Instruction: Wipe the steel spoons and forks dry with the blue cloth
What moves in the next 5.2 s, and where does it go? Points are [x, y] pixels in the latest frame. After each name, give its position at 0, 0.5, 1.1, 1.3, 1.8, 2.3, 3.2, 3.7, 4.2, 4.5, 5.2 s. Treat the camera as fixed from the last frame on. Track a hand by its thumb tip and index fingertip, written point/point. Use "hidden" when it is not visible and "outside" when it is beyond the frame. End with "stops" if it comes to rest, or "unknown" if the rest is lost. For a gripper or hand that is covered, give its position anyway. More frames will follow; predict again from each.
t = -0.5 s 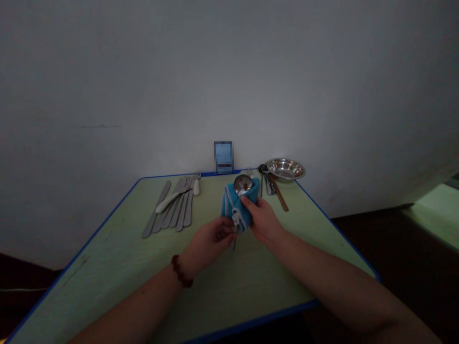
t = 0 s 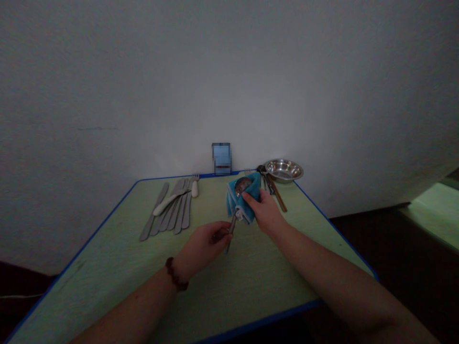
blue cloth: [243, 197] [251, 188] [249, 187] [246, 187] [244, 189] [247, 190] [242, 198] [249, 189] [253, 184] [256, 182] [267, 214]
left hand: [232, 236]/[236, 234] [232, 237]/[237, 234] [234, 239]/[238, 237] [233, 241]/[238, 239] [231, 242]/[238, 242] [233, 242]/[239, 240] [235, 236]/[237, 233] [236, 236]/[238, 231] [237, 236]/[237, 232] [236, 233]/[236, 229] [240, 224]/[241, 224]
right hand: [243, 193]/[243, 191] [249, 189]/[249, 184] [246, 193]/[247, 175] [244, 197]/[246, 172] [248, 194]/[242, 180] [248, 189]/[247, 185] [244, 192]/[243, 194] [249, 188]/[249, 187] [253, 184]/[253, 181] [258, 180]/[258, 175] [270, 203]/[267, 206]

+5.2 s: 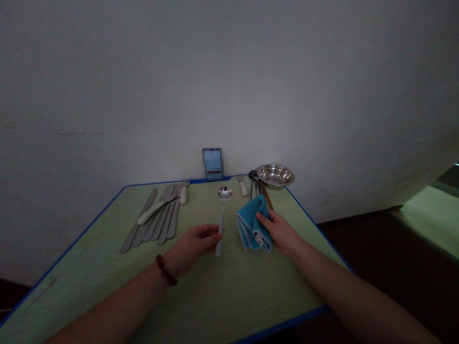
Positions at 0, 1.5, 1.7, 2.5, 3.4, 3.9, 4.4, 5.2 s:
blue cloth: [254, 225] [300, 188] [301, 189] [302, 188] [300, 189] [288, 196] [282, 200] [282, 203]
round steel spoon: [222, 219] [259, 187] stops
left hand: [224, 236]/[227, 235] [263, 188]/[262, 189] [261, 186]/[261, 188] unknown
right hand: [256, 214]/[255, 216] [310, 180]/[306, 180] [311, 180]/[306, 180] [311, 180]/[307, 180] [310, 181]/[306, 181] [294, 187]/[292, 189] [288, 192]/[286, 193] [286, 193]/[285, 195]

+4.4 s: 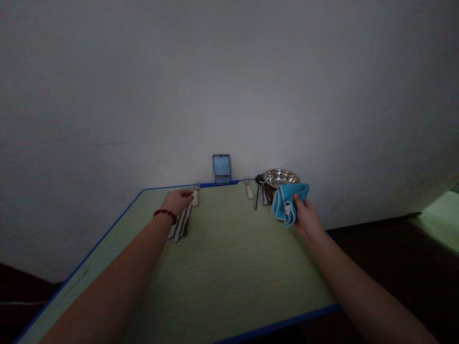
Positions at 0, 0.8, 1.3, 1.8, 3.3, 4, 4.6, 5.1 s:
blue cloth: [288, 202] [288, 204] [282, 206] [255, 195] [234, 213] [233, 215] [240, 209] [243, 206]
steel fork with a white handle: [174, 205] [173, 206] [178, 204] [205, 199] [228, 219] [233, 225] [236, 226] [237, 227]
left hand: [194, 197]/[194, 196] [168, 217]/[167, 217] [179, 211]/[177, 211] [208, 212]/[207, 210] [234, 233]/[230, 229] [238, 239]/[233, 236] [241, 241]/[235, 239] [241, 242]/[235, 239]
right hand: [293, 193]/[292, 195] [292, 195]/[290, 197] [285, 198]/[284, 199] [258, 187]/[257, 187] [238, 205]/[235, 206] [231, 212]/[233, 212] [238, 209]/[239, 206] [241, 206]/[242, 202]

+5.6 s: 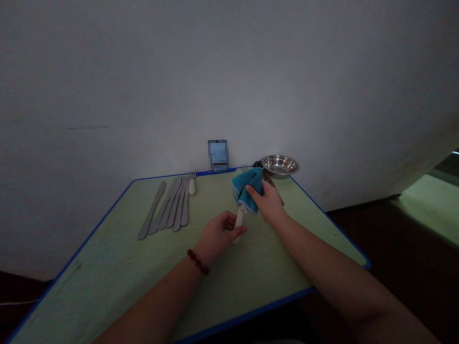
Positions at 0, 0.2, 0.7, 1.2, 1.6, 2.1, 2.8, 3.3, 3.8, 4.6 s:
blue cloth: [247, 188] [247, 190] [242, 195] [235, 201] [236, 203] [237, 200] [240, 196] [242, 194] [244, 192] [248, 186]
right hand: [247, 187]/[246, 184] [248, 186]/[248, 183] [243, 192]/[241, 190] [235, 199]/[235, 198] [235, 200]/[235, 201] [237, 198]/[236, 198] [239, 195]/[239, 193] [241, 193]/[241, 192] [243, 190]/[243, 188] [249, 184]/[247, 181]

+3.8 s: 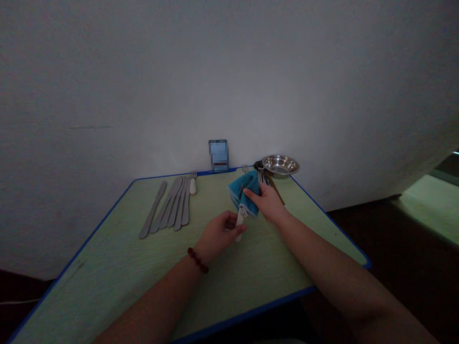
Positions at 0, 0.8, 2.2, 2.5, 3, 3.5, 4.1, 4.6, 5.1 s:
blue cloth: [245, 191] [249, 186] [239, 197] [241, 194] [245, 190] [247, 188] [249, 186] [254, 182] [252, 185]
right hand: [244, 190]/[243, 188] [250, 183]/[248, 181] [240, 195]/[238, 193] [242, 192]/[241, 190] [245, 189]/[245, 186] [248, 187]/[247, 184] [249, 186]/[248, 182] [255, 180]/[255, 176] [253, 182]/[252, 180]

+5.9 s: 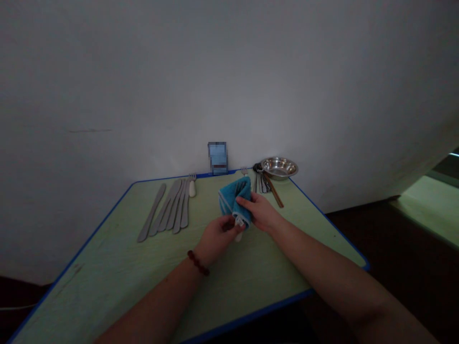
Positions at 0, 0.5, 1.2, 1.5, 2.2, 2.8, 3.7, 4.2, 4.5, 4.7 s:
blue cloth: [235, 200] [235, 200] [239, 197] [239, 196] [241, 194] [244, 192] [246, 190] [255, 184] [259, 182] hidden
right hand: [236, 199]/[237, 197] [236, 199]/[237, 197] [240, 194]/[241, 194] [240, 194]/[240, 194] [243, 192]/[242, 189] [244, 190]/[244, 188] [246, 187]/[245, 185] unknown

